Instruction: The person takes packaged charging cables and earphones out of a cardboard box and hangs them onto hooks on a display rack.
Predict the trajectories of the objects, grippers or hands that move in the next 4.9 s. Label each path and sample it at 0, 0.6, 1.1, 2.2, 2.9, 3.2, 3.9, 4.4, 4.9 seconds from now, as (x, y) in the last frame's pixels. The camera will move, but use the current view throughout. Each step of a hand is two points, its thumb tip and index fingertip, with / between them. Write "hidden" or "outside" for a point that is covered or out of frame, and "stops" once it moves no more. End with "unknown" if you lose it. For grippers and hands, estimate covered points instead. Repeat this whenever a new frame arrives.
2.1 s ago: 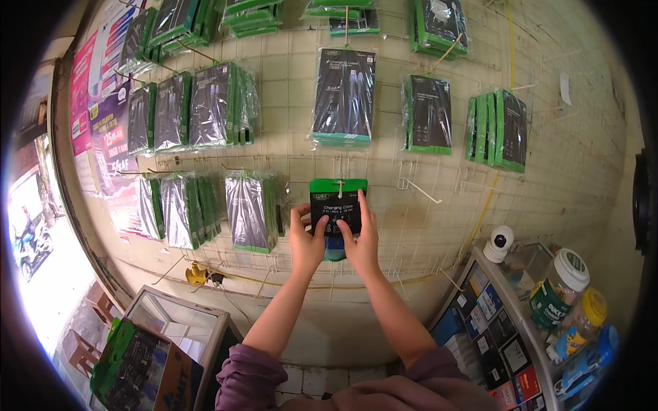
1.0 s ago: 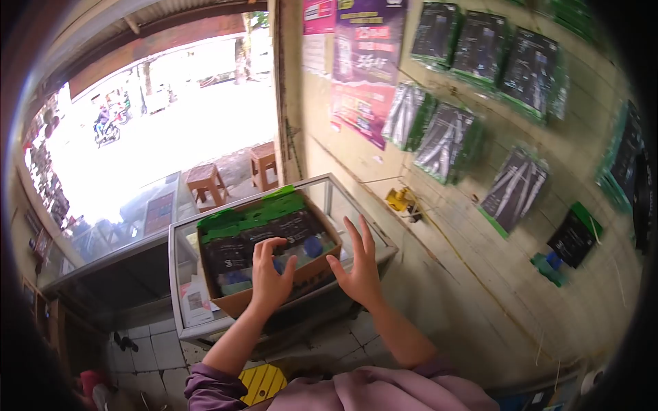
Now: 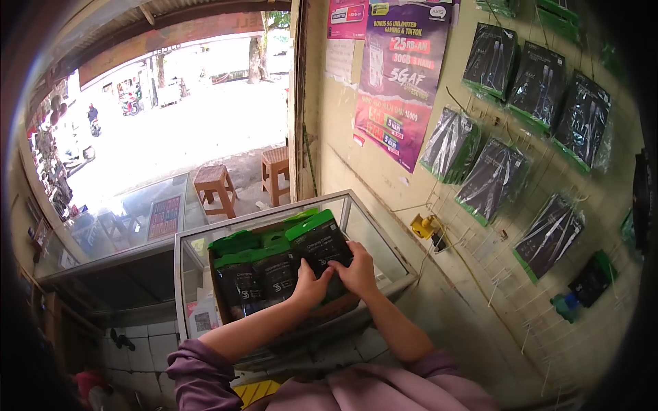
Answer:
green and black charging cable pack: (322, 252) (428, 280) (545, 352) (588, 300) (587, 290) stops
green and black charging cable pack: hidden hidden hidden hidden hidden (278, 280) (260, 280) (272, 252) (494, 315)
left hand: (323, 269)/(303, 257) (401, 290)/(393, 273) (530, 342)/(527, 338) (580, 289)/(572, 285) (427, 291)/(427, 281) (269, 288)/(247, 269) (256, 295)/(229, 268) (267, 281)/(244, 253) (474, 322)/(475, 296)
right hand: (331, 264)/(343, 242) (415, 294)/(448, 272) (552, 366)/(563, 350) (598, 311)/(610, 304) (465, 300)/(478, 288) (300, 285)/(306, 258) (266, 301)/(284, 264) (287, 283)/(291, 258) (479, 343)/(528, 324)

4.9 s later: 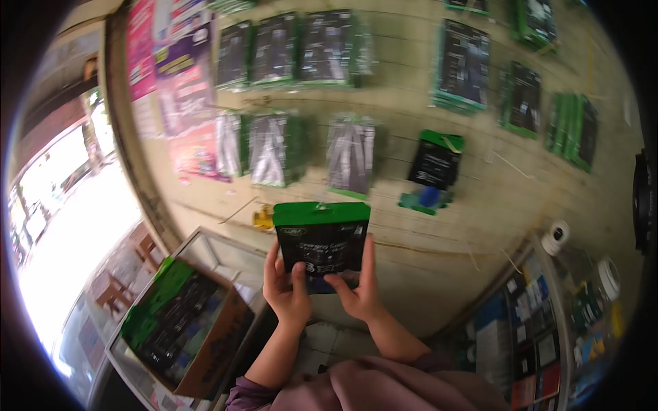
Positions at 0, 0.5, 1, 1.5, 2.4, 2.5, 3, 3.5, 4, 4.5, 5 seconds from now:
green and black charging cable pack: (322, 247) (448, 197) (438, 180) (434, 171) (434, 171) (434, 171) (434, 171) (434, 171) (434, 171) hidden hidden
green and black charging cable pack: hidden hidden hidden hidden (168, 331) (164, 330) (146, 295) (312, 243) (445, 200) (439, 187) (436, 176)
left hand: (301, 263)/(284, 244) (426, 226)/(430, 190) (423, 213)/(427, 179) (352, 243)/(351, 224) (165, 342)/(144, 346) (165, 340)/(142, 341) (136, 311)/(129, 304) (290, 276)/(257, 246) (420, 219)/(425, 192) (422, 204)/(428, 175) (424, 208)/(427, 174)
right hand: (325, 276)/(357, 234) (446, 227)/(470, 195) (438, 202)/(458, 175) (382, 227)/(400, 206) (182, 344)/(171, 303) (180, 343)/(171, 300) (161, 311)/(154, 279) (316, 277)/(337, 231) (452, 226)/(474, 196) (445, 207)/(463, 178) (437, 194)/(457, 170)

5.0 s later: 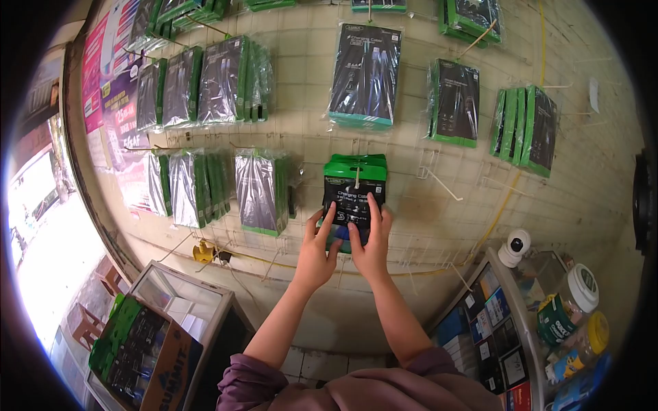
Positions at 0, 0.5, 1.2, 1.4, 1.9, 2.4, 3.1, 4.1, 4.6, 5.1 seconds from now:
green and black charging cable pack: hidden hidden (125, 369) (125, 369) (116, 355) (171, 309) (439, 243) (418, 201) (422, 193) (422, 193)
left hand: (337, 242)/(334, 205) (242, 293)/(235, 272) (137, 386)/(112, 383) (138, 388)/(112, 380) (129, 371)/(103, 361) (172, 339)/(135, 318) (433, 294)/(437, 258) (412, 264)/(410, 238) (191, 325)/(180, 304) (143, 370)/(132, 371)
right hand: (351, 226)/(371, 197) (251, 294)/(258, 274) (138, 374)/(129, 345) (134, 378)/(126, 340) (127, 362)/(122, 347) (183, 325)/(180, 301) (456, 266)/(484, 232) (422, 228)/(440, 204) (204, 337)/(196, 317) (148, 344)/(144, 313)

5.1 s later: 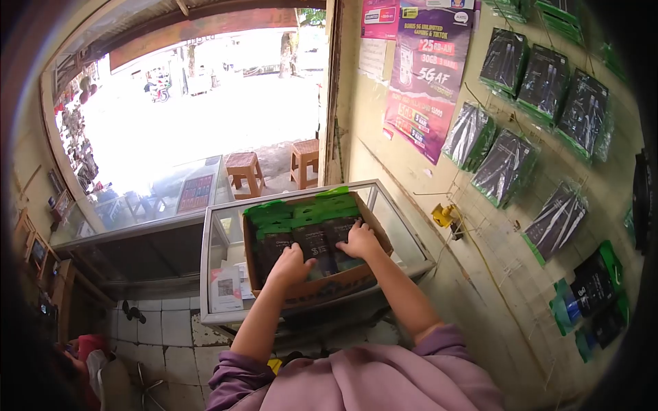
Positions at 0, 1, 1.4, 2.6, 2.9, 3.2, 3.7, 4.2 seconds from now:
green and black charging cable pack: (313, 247) (302, 238) (304, 239) (582, 362) hidden (592, 354) (603, 322) (603, 322)
left hand: (314, 262)/(296, 252) (307, 250)/(283, 236) (294, 248)/(275, 229) (551, 396)/(587, 335) unknown
right hand: (337, 245)/(357, 220) (306, 259)/(315, 230) (309, 251)/(321, 225) (558, 387)/(576, 389) unknown

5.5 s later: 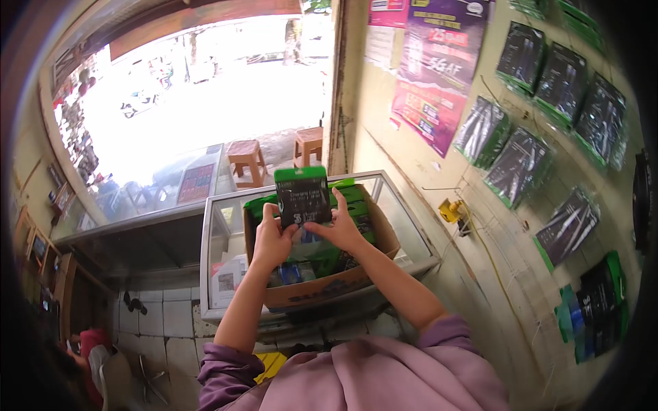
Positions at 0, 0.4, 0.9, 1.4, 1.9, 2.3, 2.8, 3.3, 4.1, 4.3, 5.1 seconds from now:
green and black charging cable pack: (303, 202) (472, 231) (570, 356) hidden (601, 338) stops
green and black charging cable pack: hidden hidden hidden hidden hidden hidden (300, 265) (281, 247) (350, 221) (451, 258) hidden
left hand: (293, 227)/(279, 212) (436, 247)/(436, 221) (556, 355)/(570, 332) unknown
right hand: (308, 226)/(325, 195) (454, 267)/(491, 245) (560, 377)/(578, 373) unknown

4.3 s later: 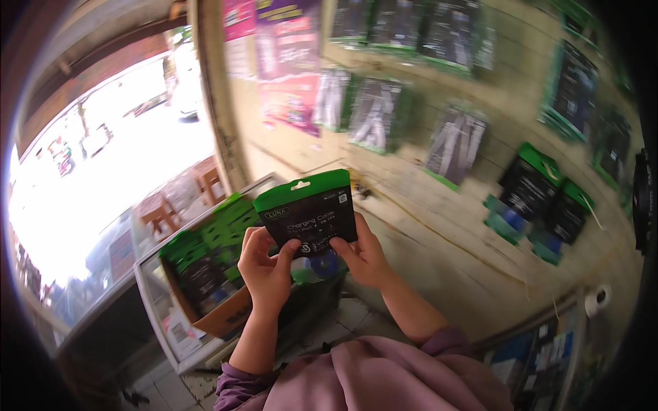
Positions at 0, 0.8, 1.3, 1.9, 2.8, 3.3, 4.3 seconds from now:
green and black charging cable pack: (311, 223) (571, 273) (570, 251) (565, 226) stops
green and black charging cable pack: hidden hidden hidden hidden (201, 279) (201, 272) (193, 242)
left hand: (297, 239)/(284, 230) (557, 278)/(572, 256) (564, 261)/(577, 236) (549, 257)/(562, 237) (210, 287)/(184, 282) (211, 281)/(183, 274) (199, 256)/(194, 252)
right hand: (332, 241)/(333, 209) (571, 294)/(590, 279) (575, 270)/(588, 252) (564, 251)/(582, 242) (216, 278)/(208, 261) (213, 281)/(212, 247) (207, 228)/(206, 216)

